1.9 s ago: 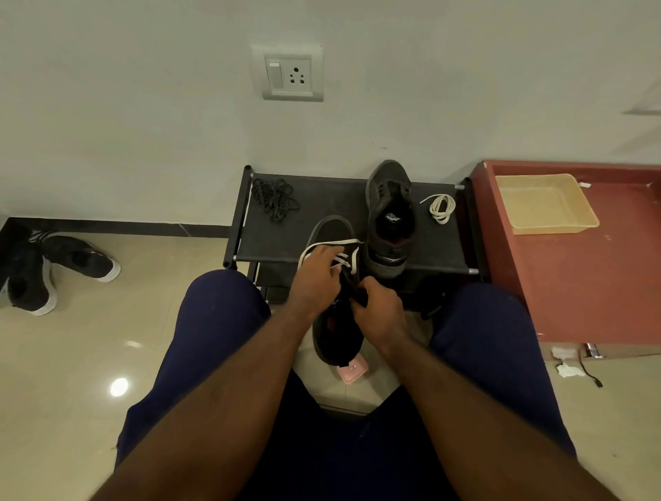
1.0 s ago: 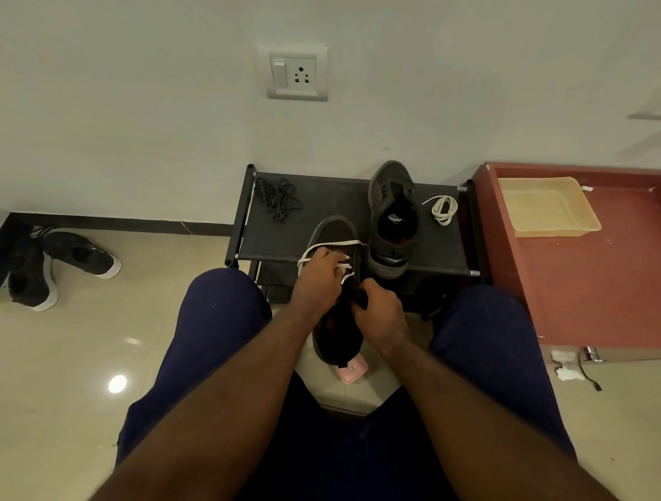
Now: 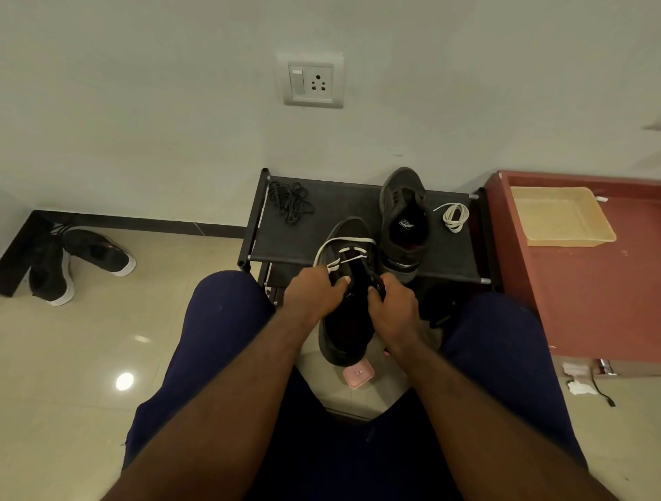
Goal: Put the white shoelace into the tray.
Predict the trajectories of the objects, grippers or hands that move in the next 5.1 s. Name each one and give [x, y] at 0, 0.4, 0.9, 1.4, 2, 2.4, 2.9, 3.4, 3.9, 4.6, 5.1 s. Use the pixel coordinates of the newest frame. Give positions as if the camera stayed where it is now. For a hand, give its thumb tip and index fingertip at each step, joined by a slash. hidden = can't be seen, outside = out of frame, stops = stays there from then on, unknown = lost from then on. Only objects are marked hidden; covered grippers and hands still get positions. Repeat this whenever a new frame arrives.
left hand: [349, 277]/[330, 284] [339, 287]/[334, 289] [335, 283]/[338, 269] [336, 287]/[338, 276] [335, 283]/[338, 272] [334, 282]/[337, 271] [336, 283]/[339, 274] [335, 285]/[339, 273] [334, 282]/[338, 269] stops
right hand: [373, 287]/[375, 291] [364, 286]/[367, 290] [347, 261]/[341, 257] [354, 245]/[352, 247] [351, 257]/[347, 257] [375, 238]/[372, 232] [345, 256]/[343, 251] [349, 250]/[346, 246] [363, 253]/[363, 256] [364, 250]/[361, 256] [366, 255]/[371, 240]

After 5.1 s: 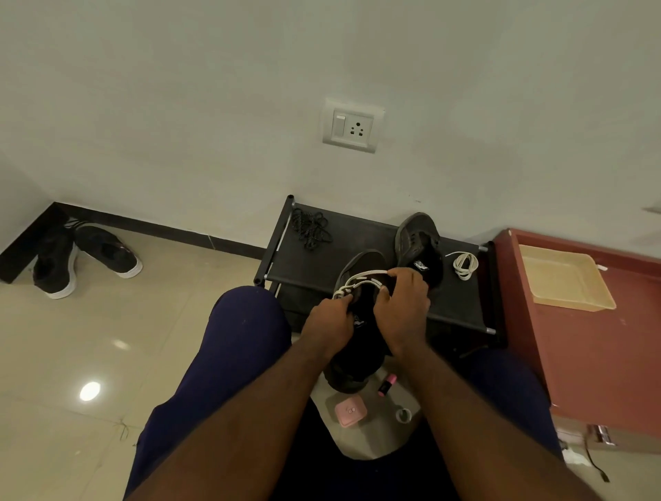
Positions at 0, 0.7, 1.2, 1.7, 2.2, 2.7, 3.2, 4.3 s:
white shoelace: [359, 282] [369, 283] [349, 289] [348, 287] [344, 288] [364, 285] [349, 289] [365, 284]
left hand: [348, 309]/[352, 295] [357, 282]/[350, 287] [316, 262]/[301, 255] [352, 308]/[353, 302] [351, 311]/[357, 297] [350, 308]/[355, 288] [351, 311]/[358, 299] [358, 315]/[360, 292]
right hand: [383, 290]/[389, 276] [385, 327]/[384, 318] [387, 323]/[387, 316] [380, 300]/[383, 308] [368, 285]/[366, 282] [392, 277]/[388, 271] [361, 283]/[365, 284] [381, 262]/[384, 280]

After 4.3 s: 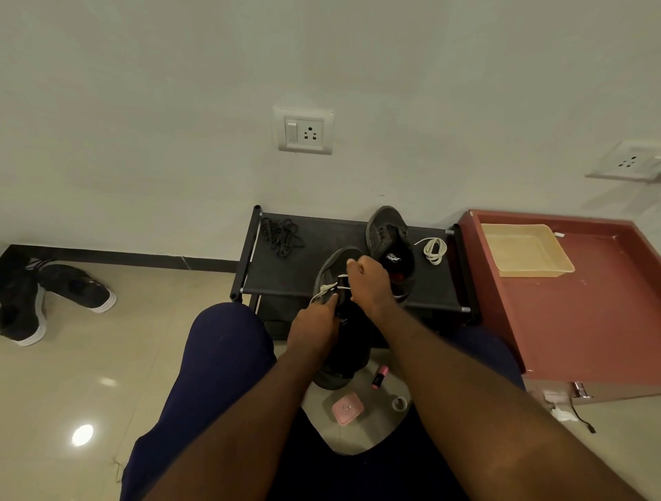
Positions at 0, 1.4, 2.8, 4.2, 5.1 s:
white shoelace: [337, 284] [348, 279] [349, 278] [350, 281] [341, 276]
left hand: [335, 315]/[335, 291] [325, 281]/[323, 288] [334, 268]/[334, 275] [334, 271]/[319, 274] [325, 244]/[324, 254]
right hand: [350, 260]/[355, 277] [360, 316]/[361, 309] [362, 316]/[354, 307] [357, 330]/[353, 314] [359, 323]/[353, 309]

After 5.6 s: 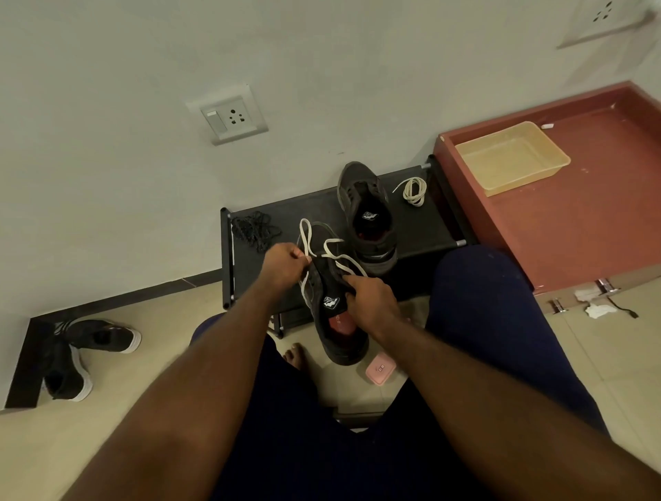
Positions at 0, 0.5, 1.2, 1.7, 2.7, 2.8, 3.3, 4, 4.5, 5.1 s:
white shoelace: [318, 253] [320, 256] [310, 256] [311, 255] [331, 246] [332, 247] [333, 246] [331, 243] [322, 242] [328, 239]
left hand: [306, 256]/[303, 263] [310, 264]/[303, 271] [306, 263]/[301, 272] [288, 234]/[278, 224] [326, 253]/[330, 242] [324, 249]/[326, 246] [326, 252]/[333, 235] [319, 243]/[326, 227] [293, 231]/[295, 221] [328, 248]/[321, 237]

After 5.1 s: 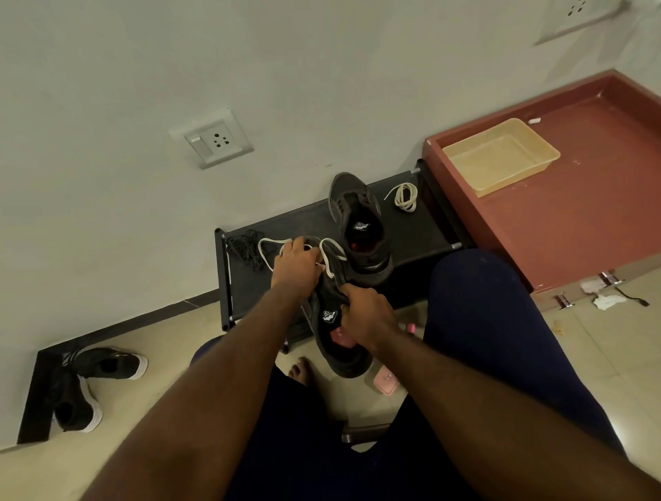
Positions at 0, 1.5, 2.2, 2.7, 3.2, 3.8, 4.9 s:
black sneaker: [327, 308] [327, 307] [320, 304] [303, 292] [303, 292] [303, 292] [311, 288]
white shoelace: [321, 253] [316, 253] [296, 262] [315, 236] [329, 224] [251, 240] [299, 219]
left hand: [321, 262]/[314, 252] [302, 246]/[302, 240] [271, 213]/[277, 211] [307, 235]/[312, 238] [322, 229]/[329, 226] [314, 215]/[320, 227] [320, 246]/[319, 250]
right hand: [340, 316]/[338, 299] [339, 316]/[339, 295] [345, 294]/[337, 290] [339, 245]/[342, 238] [334, 209]/[335, 236] [314, 195]/[310, 221] [281, 168]/[280, 188]

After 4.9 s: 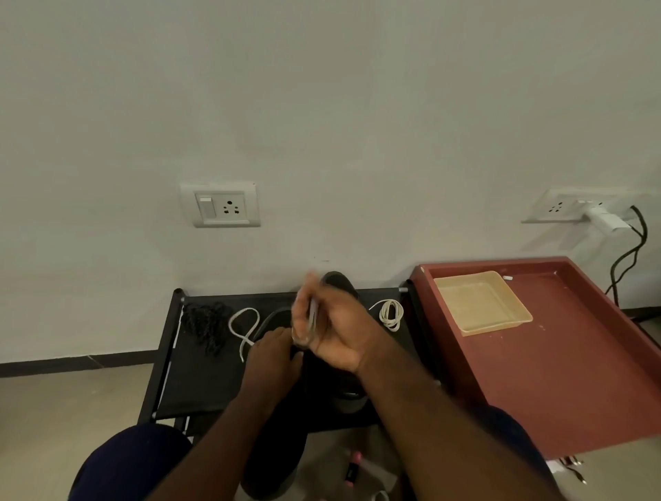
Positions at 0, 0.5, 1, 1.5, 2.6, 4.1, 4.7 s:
black sneaker: [279, 405] [277, 406] [276, 408] [280, 406] [278, 355] stops
white shoelace: [306, 333] [323, 385] [338, 399] [339, 305] [341, 344] [442, 390] [446, 342]
left hand: [300, 352]/[297, 355] [303, 356]/[298, 342] [297, 355]/[296, 335] [299, 354]/[297, 332] [260, 338]/[254, 338] [452, 326]/[439, 346] [437, 293]/[429, 308]
right hand: [302, 269]/[297, 293] [284, 379]/[328, 423] [292, 390]/[343, 436] [331, 336]/[327, 324] [323, 342]/[322, 374] [449, 319]/[423, 336] [458, 332]/[431, 328]

